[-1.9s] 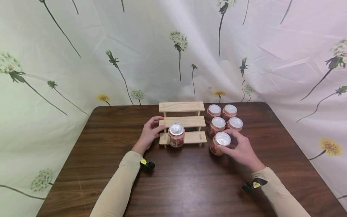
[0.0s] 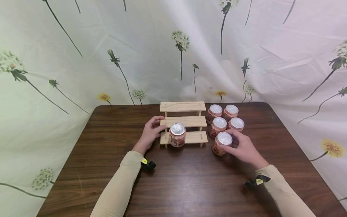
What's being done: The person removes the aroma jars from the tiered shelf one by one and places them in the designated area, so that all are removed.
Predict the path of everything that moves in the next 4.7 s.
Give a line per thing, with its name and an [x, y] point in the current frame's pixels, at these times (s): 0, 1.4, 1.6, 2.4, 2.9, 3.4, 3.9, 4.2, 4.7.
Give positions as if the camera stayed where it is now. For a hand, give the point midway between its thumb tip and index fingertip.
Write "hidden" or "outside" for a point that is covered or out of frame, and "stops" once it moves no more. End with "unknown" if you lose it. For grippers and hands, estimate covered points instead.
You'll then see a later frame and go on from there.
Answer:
orange can with silver lid: [177, 135] [177, 135] [177, 135] [179, 135] [188, 133] [205, 129] [228, 129] [240, 129] [248, 134]
right hand: [215, 140] [176, 132] [171, 132] [168, 131] [177, 129] [195, 126] [219, 125] [231, 125] [240, 129]

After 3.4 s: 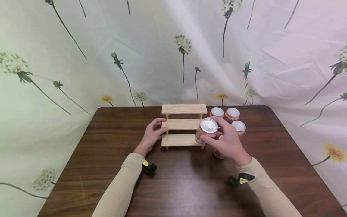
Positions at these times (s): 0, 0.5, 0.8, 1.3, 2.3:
orange can with silver lid: [207, 132] [229, 132] [242, 133] [250, 137] [241, 146]
right hand: [197, 128] [220, 127] [233, 128] [241, 132] [233, 141]

